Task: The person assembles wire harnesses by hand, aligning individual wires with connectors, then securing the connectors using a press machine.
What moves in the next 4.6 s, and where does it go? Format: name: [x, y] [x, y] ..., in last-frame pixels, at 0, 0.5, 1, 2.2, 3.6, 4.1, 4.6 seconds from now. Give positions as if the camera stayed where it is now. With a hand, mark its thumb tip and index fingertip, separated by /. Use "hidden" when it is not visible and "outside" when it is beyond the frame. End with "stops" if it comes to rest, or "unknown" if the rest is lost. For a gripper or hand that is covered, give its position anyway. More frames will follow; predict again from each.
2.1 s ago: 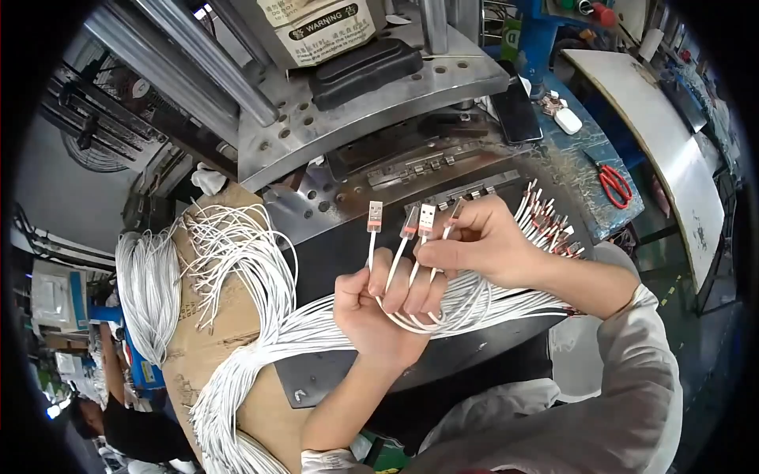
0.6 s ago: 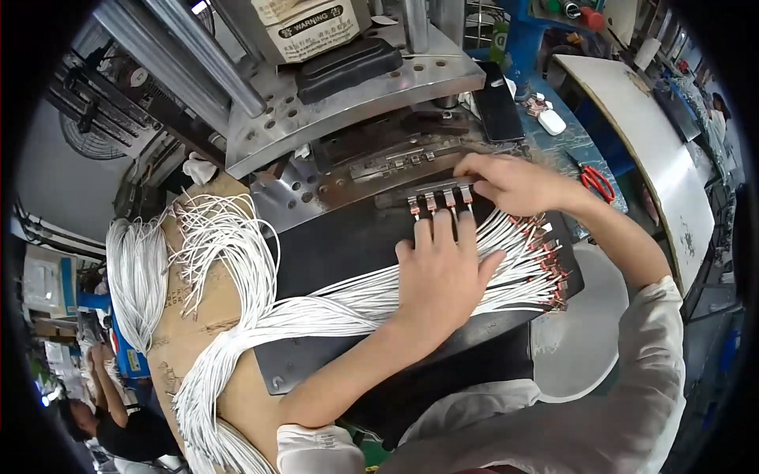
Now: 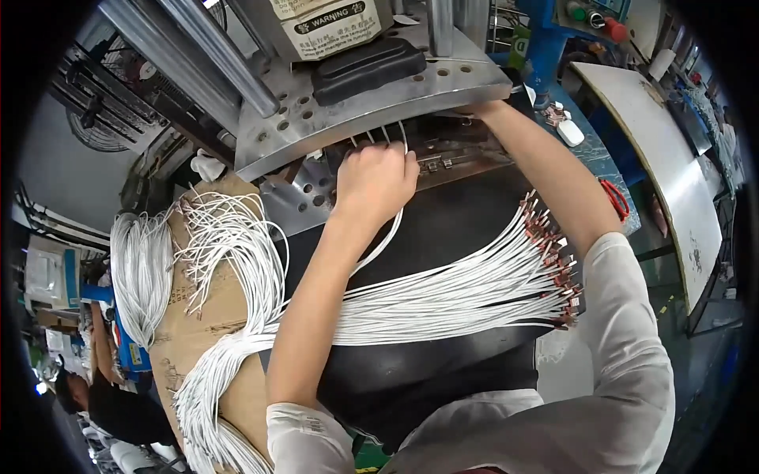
bunch of four white USB cables: [394, 225] [402, 204] [309, 244] stops
bunch of four white USB cables: hidden hidden hidden hidden hidden [322, 205] [382, 214]
left hand: [413, 155]/[395, 163] [396, 144]/[355, 121] [388, 433]/[418, 415] [253, 354]/[236, 343] [221, 163]/[205, 164] [374, 240]/[367, 230] [394, 252]/[387, 244]
right hand: [426, 83]/[418, 75] [398, 108]/[390, 92] [531, 432]/[496, 429] [533, 383]/[485, 341] [541, 296]/[533, 231] [526, 242]/[531, 225] [480, 229]/[481, 224]

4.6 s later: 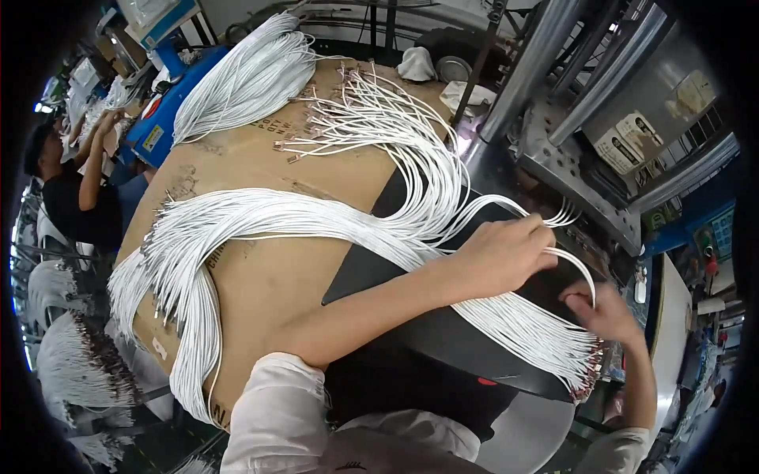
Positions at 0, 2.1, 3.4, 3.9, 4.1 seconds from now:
bunch of four white USB cables: [540, 237] [500, 333] [516, 353] [519, 353] [524, 349]
left hand: [543, 270]/[539, 260] [578, 286]/[579, 288] [574, 298]/[560, 294] [571, 301]/[561, 303] [568, 294]/[562, 296]
right hand: [580, 300]/[578, 297] [590, 245]/[599, 223] [594, 271]/[581, 273] [597, 275]/[584, 275] [586, 281]/[574, 278]

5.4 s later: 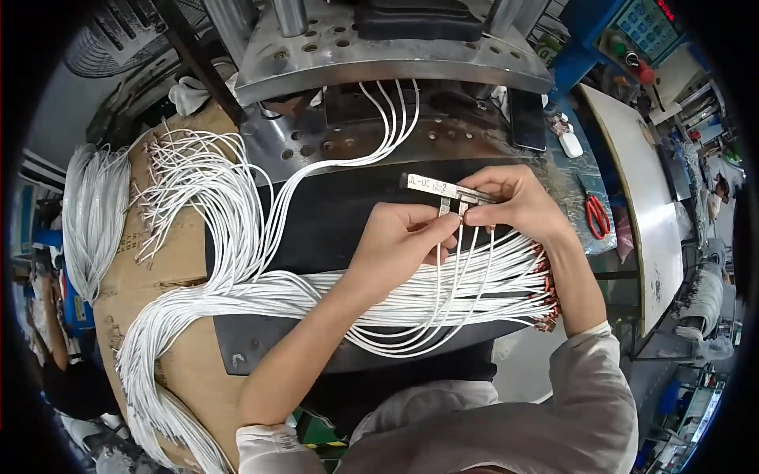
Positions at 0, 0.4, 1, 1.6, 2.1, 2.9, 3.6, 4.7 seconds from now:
bunch of four white USB cables: [362, 159] [362, 159] [378, 125] hidden hidden hidden hidden hidden
bunch of four white USB cables: [451, 296] [467, 268] [461, 255] [461, 255] [440, 208] [377, 211] [420, 190] [420, 190]
metal connector jig bar: [448, 191] [450, 188] [470, 184] [470, 184] [433, 182] hidden hidden hidden
left hand: [452, 217]/[455, 231] [438, 211]/[419, 207] [415, 136]/[400, 147] [332, 274]/[321, 246] [488, 259]/[468, 234] [425, 125]/[400, 121] [380, 381]/[394, 318] [375, 413]/[379, 402]
right hand: [467, 217]/[457, 192] [470, 190]/[454, 163] [431, 86]/[438, 79] [512, 202]/[499, 190] [472, 174]/[455, 163] [433, 76]/[432, 60] [537, 418]/[492, 417] [420, 399]/[397, 395]

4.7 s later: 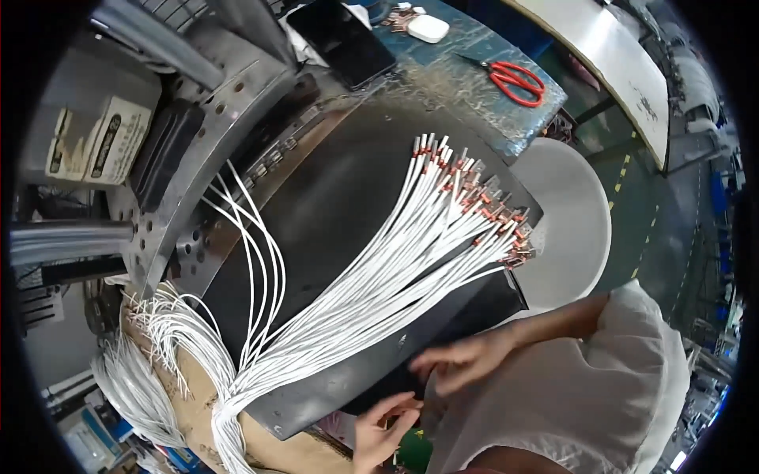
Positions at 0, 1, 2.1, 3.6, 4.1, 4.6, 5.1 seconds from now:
bunch of four white USB cables: hidden [301, 304] [257, 211] [239, 274] [286, 256] [358, 297] [307, 370]
metal connector jig bar: [275, 154] [275, 154] [275, 154] [275, 154] [275, 154] [275, 154] [254, 177]
left hand: [409, 411]/[411, 397] [275, 309]/[265, 298] [225, 297]/[229, 300] [220, 301]/[223, 307] [235, 303]/[245, 308] [305, 282]/[323, 267] [301, 242]/[318, 231]
right hand: [440, 382]/[423, 384] [313, 293]/[315, 268] [250, 289]/[241, 268] [262, 255]/[248, 233] [316, 183]/[313, 179] [418, 152]/[423, 149] [296, 160]/[279, 124]

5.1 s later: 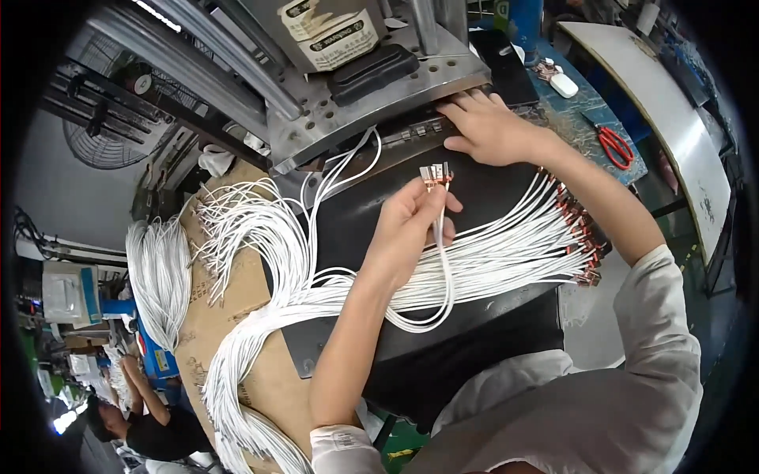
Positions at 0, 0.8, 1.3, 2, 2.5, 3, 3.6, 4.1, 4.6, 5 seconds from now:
bunch of four white USB cables: [332, 178] [332, 178] [332, 178] [332, 178] [332, 178] [349, 167] [393, 218] [377, 208] [407, 209] [416, 221]
bunch of four white USB cables: [444, 261] [453, 244] [449, 244] [460, 246] [465, 242] [472, 240] stops
metal connector jig bar: [417, 129] [420, 148] [420, 144] [428, 163] [429, 166] [425, 174] stops
left hand: [439, 191]/[451, 192] [471, 200]/[469, 194] [458, 198]/[460, 199] [458, 198]/[464, 206] [452, 189]/[463, 203] [406, 116]/[400, 108] [440, 207]/[424, 229] [326, 211]/[342, 241] [361, 209]/[375, 242] [368, 219]/[383, 253]
right hand: [447, 136]/[443, 105] [457, 156]/[453, 169] [461, 157]/[453, 168] [467, 196]/[455, 180] [472, 195]/[461, 176] [440, 58]/[429, 52] [464, 99]/[458, 86] [581, 191]/[565, 183] [425, 189]/[419, 193] [443, 204]/[449, 204]

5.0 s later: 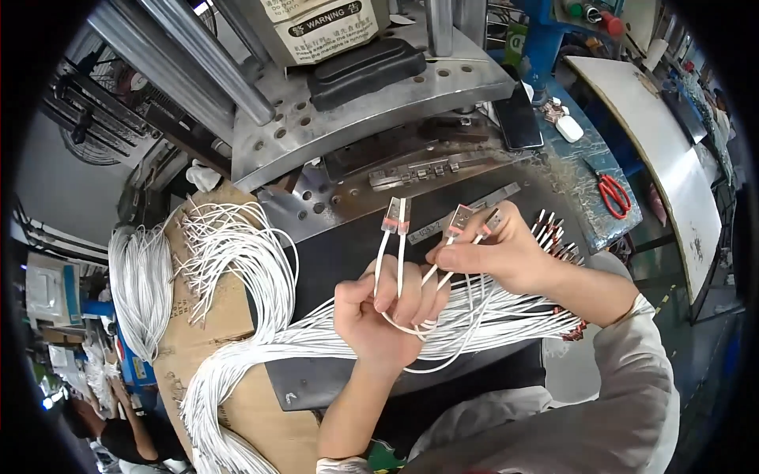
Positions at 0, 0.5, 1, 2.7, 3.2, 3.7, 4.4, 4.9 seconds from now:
bunch of four white USB cables: [413, 273] [416, 275] [193, 222] hidden hidden hidden hidden hidden
left hand: [364, 273]/[377, 309] [367, 278]/[380, 311] [192, 278]/[208, 264] [478, 314]/[459, 287] [382, 376]/[369, 365] [373, 369]/[369, 355] [465, 324]/[454, 314] [410, 263]/[400, 258]
right hand: [443, 260]/[449, 261] [445, 273]/[448, 268] [470, 213]/[458, 185] [482, 190]/[458, 163] [570, 301]/[534, 294] [534, 312]/[497, 322] [498, 319]/[440, 267] [579, 280]/[551, 215]

